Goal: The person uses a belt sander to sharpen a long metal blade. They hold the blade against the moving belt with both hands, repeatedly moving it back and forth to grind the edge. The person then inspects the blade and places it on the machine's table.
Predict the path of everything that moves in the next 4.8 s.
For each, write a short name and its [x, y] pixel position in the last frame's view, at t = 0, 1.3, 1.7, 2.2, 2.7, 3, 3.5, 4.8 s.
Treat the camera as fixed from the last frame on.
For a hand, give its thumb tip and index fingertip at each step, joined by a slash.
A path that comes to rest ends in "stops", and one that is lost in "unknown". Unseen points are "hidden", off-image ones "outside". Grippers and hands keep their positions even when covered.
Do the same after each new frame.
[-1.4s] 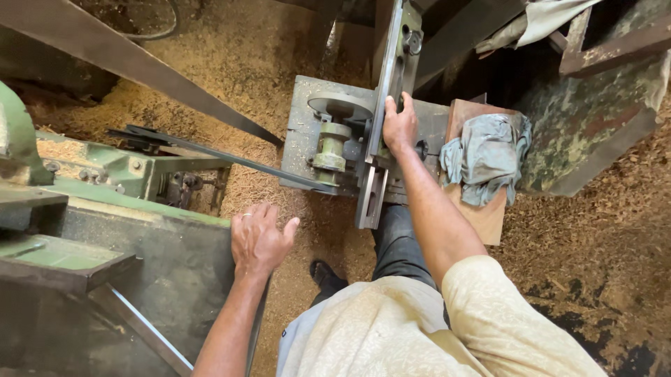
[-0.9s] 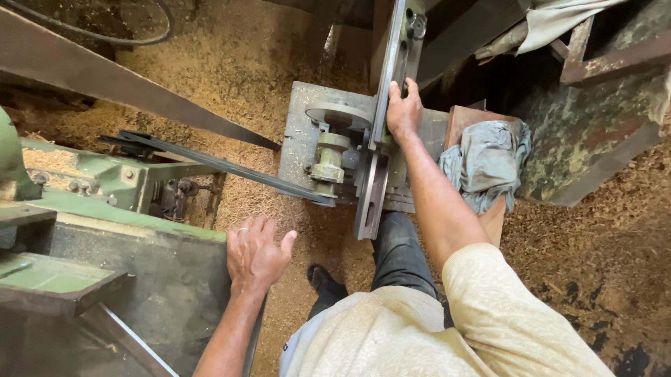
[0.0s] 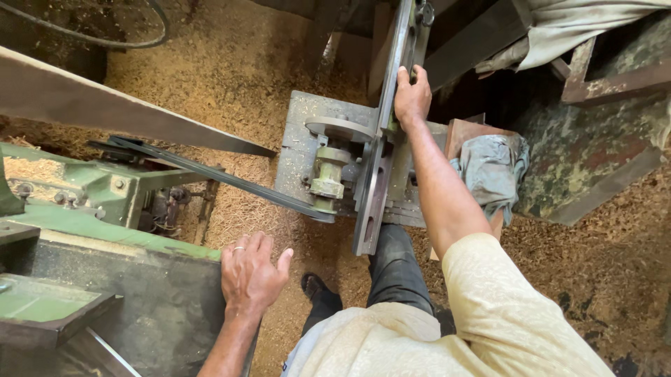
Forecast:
long metal blade in sliding holder: [402, 54] [373, 183] [370, 197] [371, 194] [372, 182] [373, 176] [374, 164] [383, 133]
left hand: [287, 252]/[268, 239] [281, 254]/[259, 249] [281, 257]/[259, 249] [281, 257]/[259, 250] [281, 257]/[259, 252] [280, 258]/[258, 254] [280, 256]/[259, 246] [279, 259]/[260, 253]
right hand: [401, 63]/[417, 62] [361, 234]/[363, 239] [356, 257]/[359, 262] [361, 247]/[376, 234] [363, 230]/[378, 216] [365, 220]/[380, 207] [368, 203]/[383, 192] [377, 152]/[391, 146]

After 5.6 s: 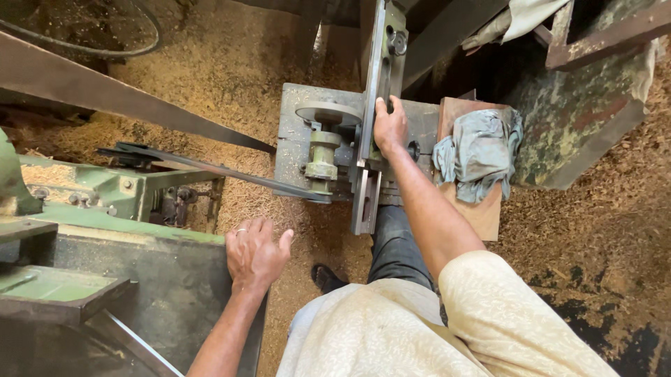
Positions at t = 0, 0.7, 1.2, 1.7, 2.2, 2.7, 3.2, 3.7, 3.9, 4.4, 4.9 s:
long metal blade in sliding holder: [384, 75] [386, 51] [387, 41] [388, 29] [388, 29] [388, 28] [389, 31] [389, 35] [388, 37] [385, 56] [382, 94]
right hand: [379, 97]/[392, 94] [384, 63]/[396, 63] [387, 51]/[398, 53] [407, 42]/[409, 46] [411, 126]/[405, 136] [399, 45]/[403, 56] [389, 51]/[388, 63] [389, 56]/[388, 65] [388, 58]/[388, 69] [385, 80]/[385, 90] [381, 120]/[378, 129]

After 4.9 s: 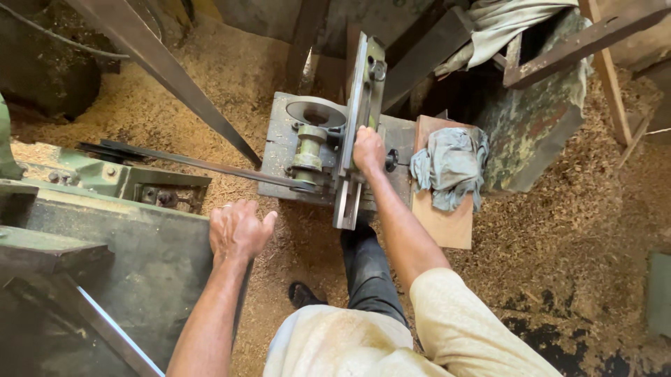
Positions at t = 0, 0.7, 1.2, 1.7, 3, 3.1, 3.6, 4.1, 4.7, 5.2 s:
long metal blade in sliding holder: [364, 103] [357, 148] [354, 162] [353, 170] [355, 151] [355, 149] [356, 143] [358, 137] [359, 133] [360, 129]
right hand: [363, 121]/[360, 132] [353, 186]/[352, 194] [348, 212]/[348, 218] [346, 221]/[347, 228] [350, 187]/[362, 181] [351, 186]/[363, 180] [352, 173]/[364, 169] [354, 164]/[365, 159] [355, 154]/[367, 150] [357, 146]/[368, 142]

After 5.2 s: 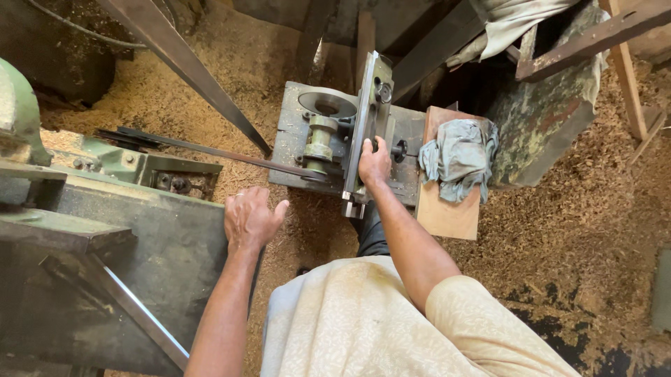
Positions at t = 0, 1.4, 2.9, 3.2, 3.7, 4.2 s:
long metal blade in sliding holder: [370, 120] [372, 102] [376, 80] [378, 75] [379, 66] [380, 55]
right hand: [367, 137]/[379, 134] [371, 115]/[381, 113] [375, 91]/[385, 92] [376, 86]/[385, 87] [378, 77]/[387, 80] [381, 66]/[388, 70]

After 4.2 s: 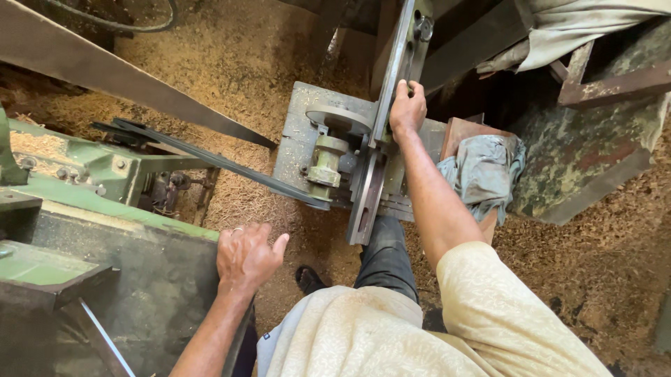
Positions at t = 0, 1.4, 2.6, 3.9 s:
long metal blade in sliding holder: [403, 63] [404, 45] [377, 171] [372, 184]
right hand: [402, 77]/[411, 80] [402, 59]/[402, 71] [364, 212]/[364, 216] [360, 227]/[376, 214]

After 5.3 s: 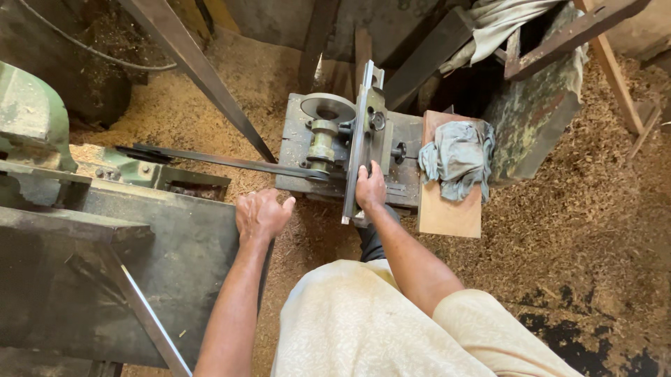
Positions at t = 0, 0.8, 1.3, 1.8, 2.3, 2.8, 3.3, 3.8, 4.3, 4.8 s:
long metal blade in sliding holder: [366, 138] [367, 126] [368, 119] [370, 109] [371, 99] [372, 89] [374, 81] [374, 71] [377, 64] [378, 57]
right hand: [363, 162]/[375, 155] [364, 146]/[378, 141] [365, 134]/[379, 130] [367, 124]/[379, 121] [369, 110]/[381, 107] [371, 101]/[381, 101] [372, 92]/[383, 92] [374, 82]/[384, 83] [377, 73]/[385, 75] [378, 63]/[387, 66]

